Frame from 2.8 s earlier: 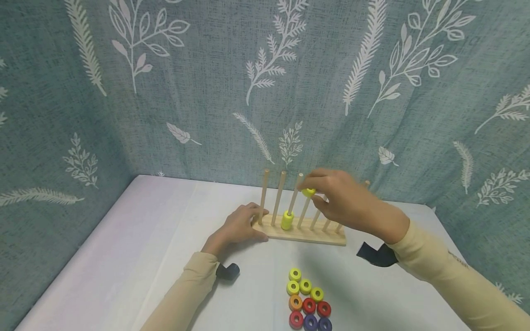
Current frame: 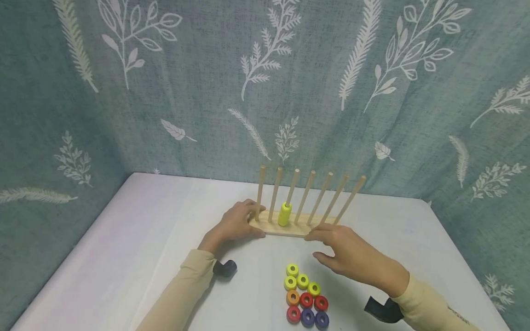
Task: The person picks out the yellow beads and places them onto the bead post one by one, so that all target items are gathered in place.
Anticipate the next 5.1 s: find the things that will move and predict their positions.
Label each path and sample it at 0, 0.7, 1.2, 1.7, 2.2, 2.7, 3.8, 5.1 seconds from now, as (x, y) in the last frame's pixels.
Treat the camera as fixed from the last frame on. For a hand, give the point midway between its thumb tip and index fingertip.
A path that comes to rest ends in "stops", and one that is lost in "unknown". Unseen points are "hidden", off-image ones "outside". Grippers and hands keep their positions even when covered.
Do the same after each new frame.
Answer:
yellow bead: (314, 289) (314, 289) (314, 287) (315, 286) (317, 282) (317, 281) (326, 264) (321, 219)
right hand: (301, 247) (303, 281) (302, 287) (301, 287) (304, 282) (304, 283) (313, 265) (311, 219)

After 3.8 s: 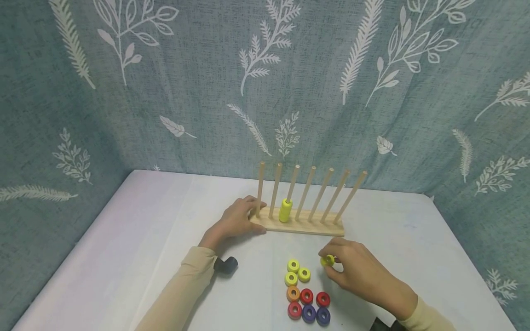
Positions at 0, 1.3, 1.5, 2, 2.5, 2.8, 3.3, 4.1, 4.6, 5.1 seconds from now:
yellow bead: (327, 261) (323, 216) (321, 209) (314, 187) (304, 171) (301, 167) (294, 178) (289, 198) stops
right hand: (314, 262) (312, 216) (310, 208) (303, 189) (291, 173) (289, 167) (284, 168) (297, 214) (303, 243) (299, 266)

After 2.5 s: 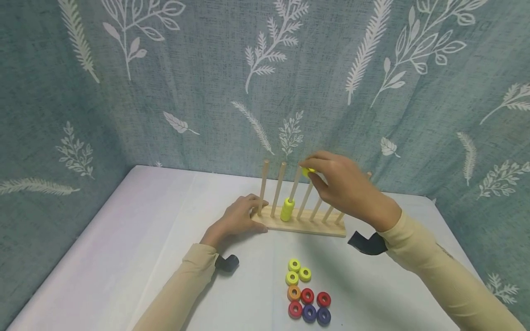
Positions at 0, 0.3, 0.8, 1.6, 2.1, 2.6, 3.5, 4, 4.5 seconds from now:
yellow bead: (307, 171) (304, 167) (297, 178) (292, 197) stops
yellow bead: (305, 274) (305, 274) (305, 274) (305, 274) (305, 274) (305, 274) (306, 272) (309, 271) (314, 269)
right hand: (296, 172) (294, 166) (288, 167) (301, 214) (305, 243) (302, 265) (293, 271) (296, 270) (302, 269)

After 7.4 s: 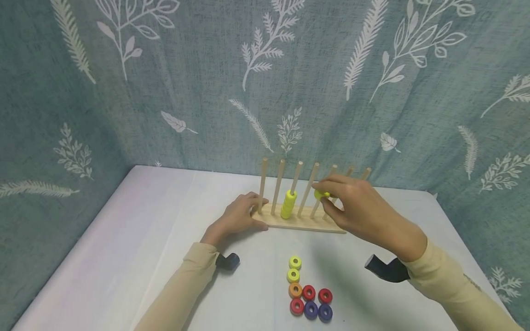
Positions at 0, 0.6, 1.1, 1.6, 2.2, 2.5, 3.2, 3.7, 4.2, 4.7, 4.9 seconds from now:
yellow bead: (321, 194) (313, 175) (304, 166) (301, 163) (292, 189) stops
right hand: (309, 194) (301, 177) (292, 168) (289, 163) (291, 171) (295, 190) (288, 248) (285, 261) (286, 268) (287, 267) (289, 263)

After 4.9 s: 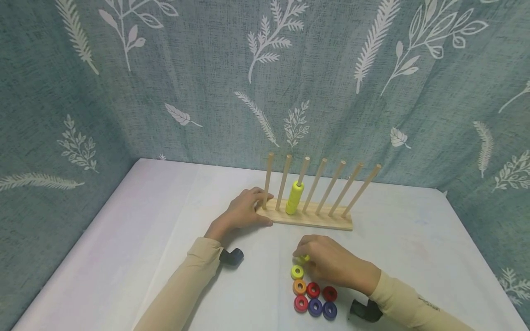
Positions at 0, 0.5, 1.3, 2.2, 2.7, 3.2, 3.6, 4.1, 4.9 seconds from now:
yellow bead: (304, 258) (309, 249) (315, 231) (322, 202) (320, 188) (317, 173) (312, 162) (309, 159) (300, 180)
right hand: (294, 260) (297, 249) (305, 232) (312, 204) (311, 188) (307, 173) (302, 162) (299, 159) (301, 166)

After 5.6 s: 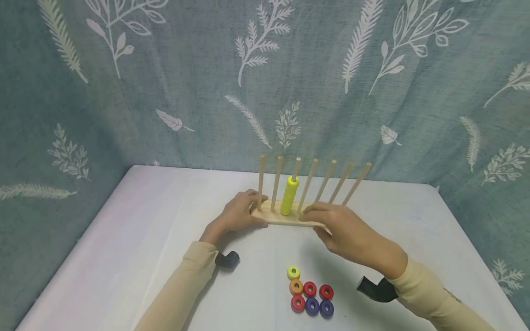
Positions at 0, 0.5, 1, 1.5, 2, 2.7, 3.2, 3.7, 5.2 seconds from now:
yellow bead: (293, 272) (293, 272) (294, 273) (294, 272) (294, 265) (306, 254) (311, 248) (311, 241) (310, 205)
right hand: (300, 222) (292, 254) (278, 274) (284, 280) (280, 270) (291, 257) (295, 251) (297, 243) (298, 207)

